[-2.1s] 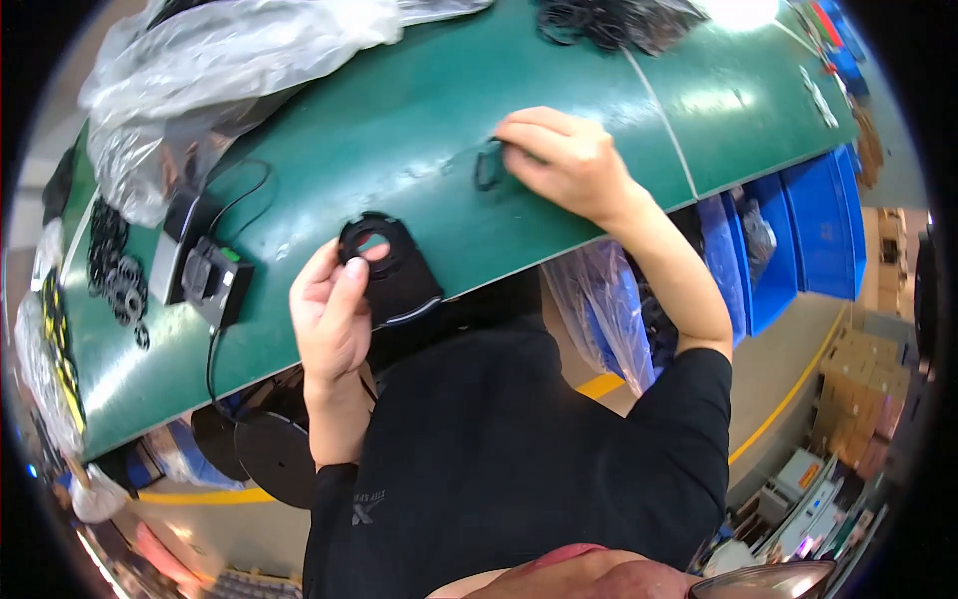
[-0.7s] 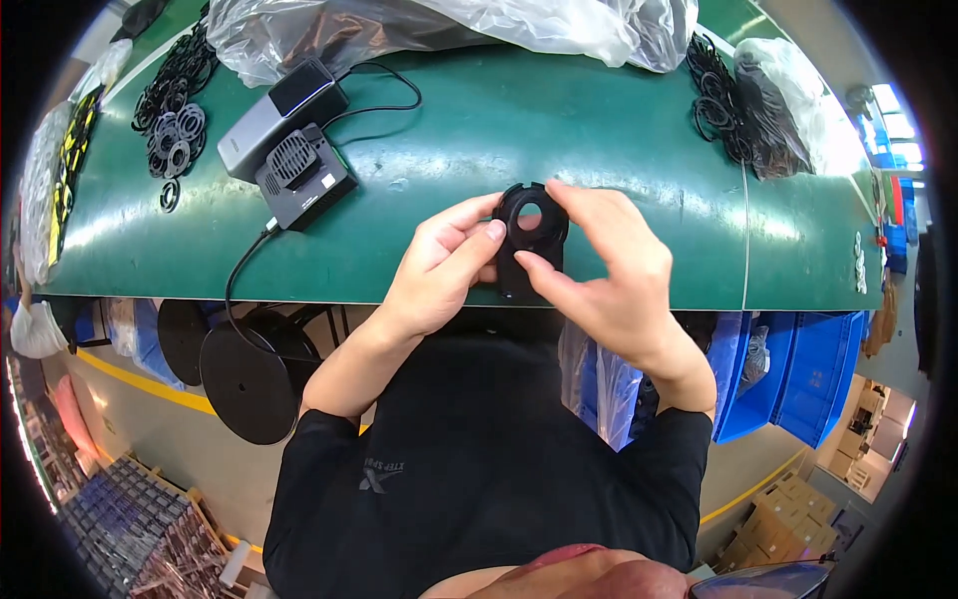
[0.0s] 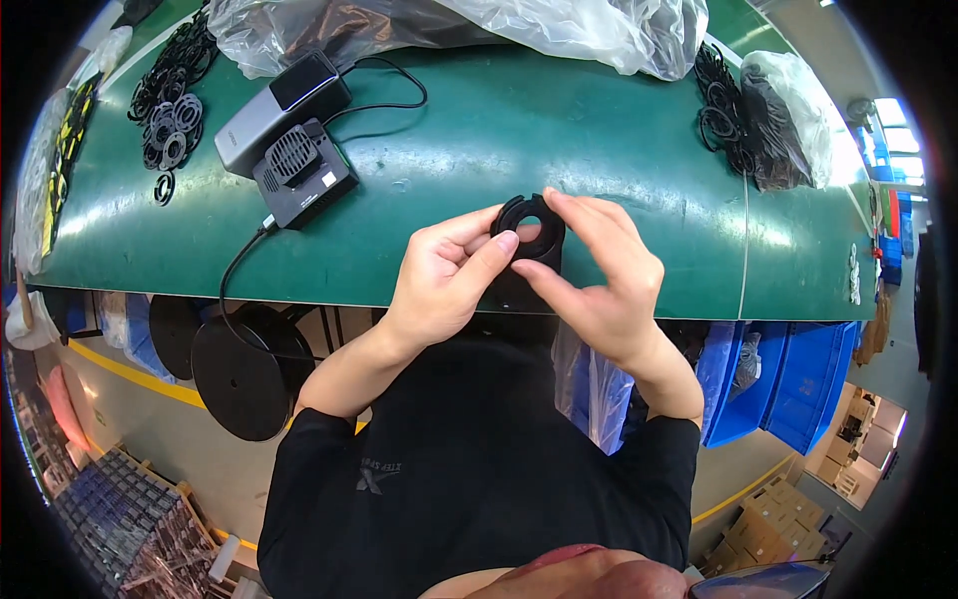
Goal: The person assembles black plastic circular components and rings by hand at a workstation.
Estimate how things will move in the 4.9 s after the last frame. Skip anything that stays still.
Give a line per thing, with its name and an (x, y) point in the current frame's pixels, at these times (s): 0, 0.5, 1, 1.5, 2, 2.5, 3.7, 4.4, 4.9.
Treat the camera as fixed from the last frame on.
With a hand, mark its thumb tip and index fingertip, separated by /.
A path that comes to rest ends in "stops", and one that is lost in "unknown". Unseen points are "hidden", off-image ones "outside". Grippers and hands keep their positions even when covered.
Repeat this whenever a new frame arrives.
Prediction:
black plastic plate with round hole: (527, 261) (529, 274) (523, 280) (527, 251) (525, 255) (524, 251) (519, 284) (516, 292) (519, 294)
black split ring: (530, 226) (532, 234) (528, 240) (528, 228) (527, 234) (526, 228) (517, 249) stops
left hand: (515, 239)/(532, 206) (516, 248)/(532, 220) (511, 241)/(527, 229) (519, 259)/(525, 208) (516, 263)/(521, 212) (514, 254)/(518, 205) (523, 261)/(523, 233) (511, 261)/(511, 239) (506, 254)/(513, 235)
right hand: (539, 253)/(557, 197) (538, 234)/(537, 218) (535, 232)/(534, 219) (546, 256)/(569, 210) (541, 259)/(559, 238) (540, 249)/(564, 220) (540, 261)/(552, 256) (531, 264)/(533, 246) (537, 254)/(537, 242)

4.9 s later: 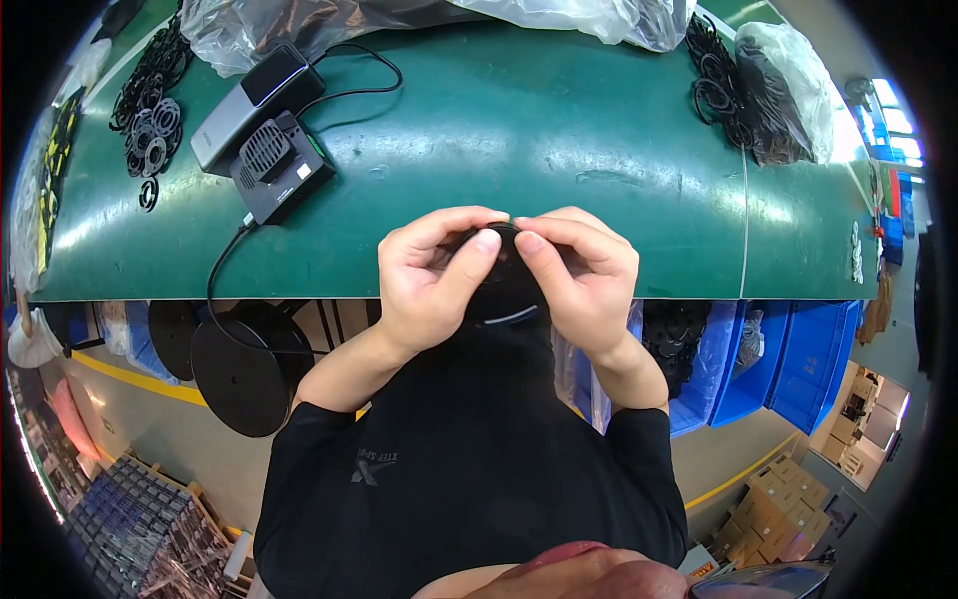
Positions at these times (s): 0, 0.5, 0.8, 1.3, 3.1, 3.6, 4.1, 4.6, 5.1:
black plastic plate with round hole: (504, 279) (528, 267) (526, 249) (523, 248) hidden hidden hidden hidden hidden
black split ring: (503, 234) (521, 237) (524, 218) (521, 215) hidden hidden hidden hidden hidden
black plastic plate with round hole: hidden hidden hidden hidden hidden hidden hidden (558, 46) (490, 259)
left hand: (489, 237)/(497, 217) (493, 230)/(516, 203) (497, 243)/(516, 221) (496, 239)/(517, 216) (493, 248)/(513, 220) (514, 261)/(532, 231) (511, 252)/(529, 229) (468, 192)/(516, 188) (459, 214)/(474, 198)
right hand: (523, 236)/(522, 224) (543, 216)/(536, 206) (550, 220)/(560, 172) (540, 217)/(556, 166) (666, 361)/(665, 357) (705, 153)/(708, 122) outside (638, 50)/(618, 24) (609, 175)/(606, 137)

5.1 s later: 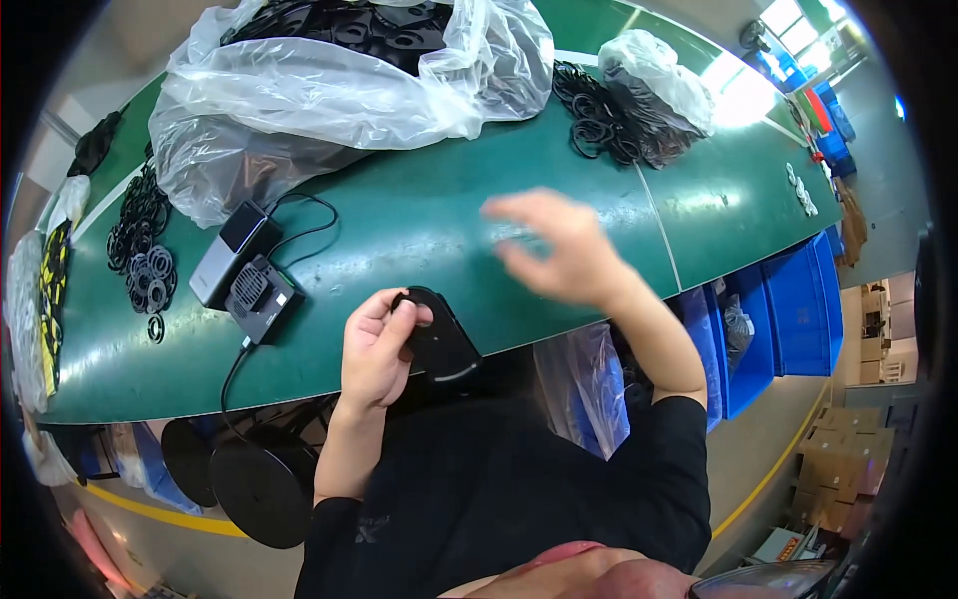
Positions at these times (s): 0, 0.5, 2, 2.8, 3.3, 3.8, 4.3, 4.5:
black plastic plate with round hole: (439, 335) (440, 320) (455, 310) (459, 278) (453, 270) (399, 307) (409, 309) (411, 305)
flat black washer ring: (156, 328) (156, 328) (156, 328) (156, 328) (163, 332) (342, 310) (391, 281) (394, 277)
left hand: (405, 307)/(414, 292) (399, 304)/(411, 276) (428, 295)/(429, 262) (235, 339)/(216, 311) (167, 335)/(159, 328) (355, 335)/(342, 316) (396, 309)/(394, 288) (393, 310)/(396, 289)
right hand: (510, 240)/(495, 212) (577, 155)/(581, 153) (657, 96)/(681, 83) (456, 254)/(442, 231) (442, 242)/(431, 226) (400, 264)/(384, 257) (412, 277)/(391, 267) (415, 275)/(393, 262)

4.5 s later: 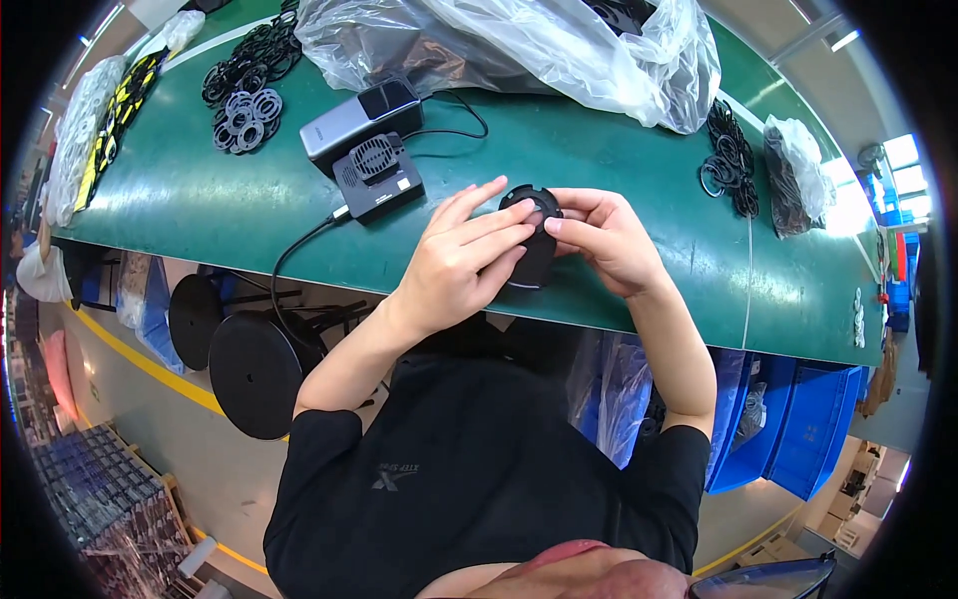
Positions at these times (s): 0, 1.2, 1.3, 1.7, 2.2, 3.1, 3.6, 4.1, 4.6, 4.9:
black plastic plate with round hole: (531, 246) (534, 258) (532, 258) (530, 260) (534, 252) (564, 259) (562, 264) (560, 281) (556, 285) (552, 289)
flat black washer ring: (531, 211) (531, 230) (529, 229) (529, 233) (532, 226) (565, 234) (564, 236) hidden hidden hidden
black split ring: hidden (708, 172) (710, 173) (719, 189) (641, 220) (564, 234) (562, 239) (561, 248) (557, 254) (552, 258)
left hand: (512, 242)/(527, 223) (526, 232)/(538, 227) (519, 232)/(533, 229) (512, 226)/(531, 218) (515, 225)/(534, 212) (539, 235)/(562, 219) (542, 243)/(561, 223) (550, 257)/(564, 238) (545, 255)/(555, 249) (540, 253)/(552, 253)
right hand: (549, 219)/(528, 199) (696, 180)/(703, 183) (706, 175)/(711, 179) (738, 185)/(730, 185) (669, 240)/(677, 216) (568, 261)/(595, 207) (563, 263)/(586, 213) (566, 250)/(567, 226) (565, 246)/(562, 238) (561, 239)/(557, 237)

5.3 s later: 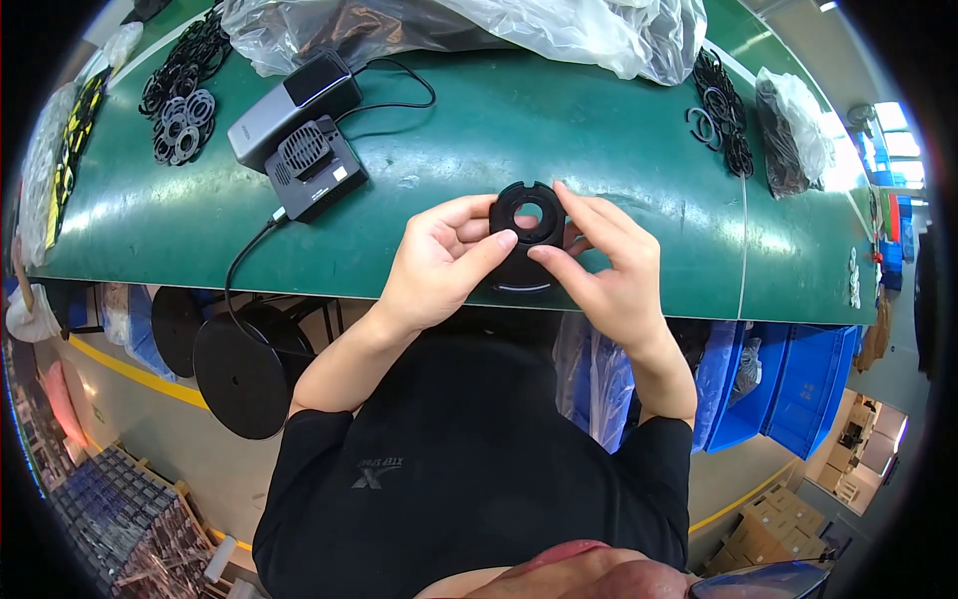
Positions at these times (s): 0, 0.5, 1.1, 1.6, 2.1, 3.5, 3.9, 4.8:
black plastic plate with round hole: (525, 244) (524, 244) (522, 249) (526, 265) (518, 280) (533, 263) (533, 261) (568, 346)
flat black washer ring: (527, 217) (526, 220) (524, 227) (526, 241) hidden (531, 235) (529, 232) hidden
black split ring: (527, 216) (526, 220) (523, 227) (526, 239) (521, 247) (530, 233) (528, 230) hidden
left hand: (511, 233)/(519, 197) (513, 250)/(519, 211) (512, 253)/(521, 216) (520, 265)/(532, 221) (525, 258)/(524, 242) (514, 244)/(533, 225) (512, 245)/(531, 220) (510, 271)/(536, 247)
right hand: (539, 255)/(554, 188) (540, 247)/(560, 216) (538, 247)/(559, 191) (558, 239)/(551, 221) (540, 264)/(538, 240) (550, 234)/(558, 200) (543, 231)/(552, 193) (597, 324)/(589, 313)

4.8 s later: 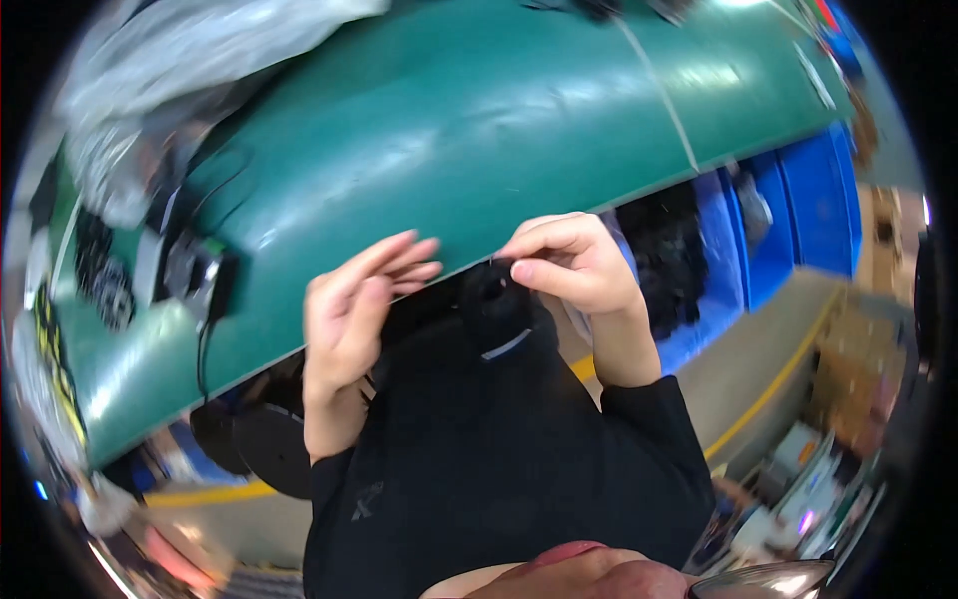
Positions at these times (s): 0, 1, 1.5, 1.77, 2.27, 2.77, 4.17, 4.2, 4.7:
small clear bag of black rings: (669, 7) (669, 7) (669, 7) outside outside outside outside stops
left hand: (383, 271)/(407, 228) (362, 266)/(376, 230) (376, 257)/(387, 224) (386, 256)/(400, 225) (379, 264)/(393, 235) (377, 261)/(388, 233) unknown
right hand: (519, 268)/(503, 261) (738, 216)/(744, 207) outside outside outside outside outside outside outside

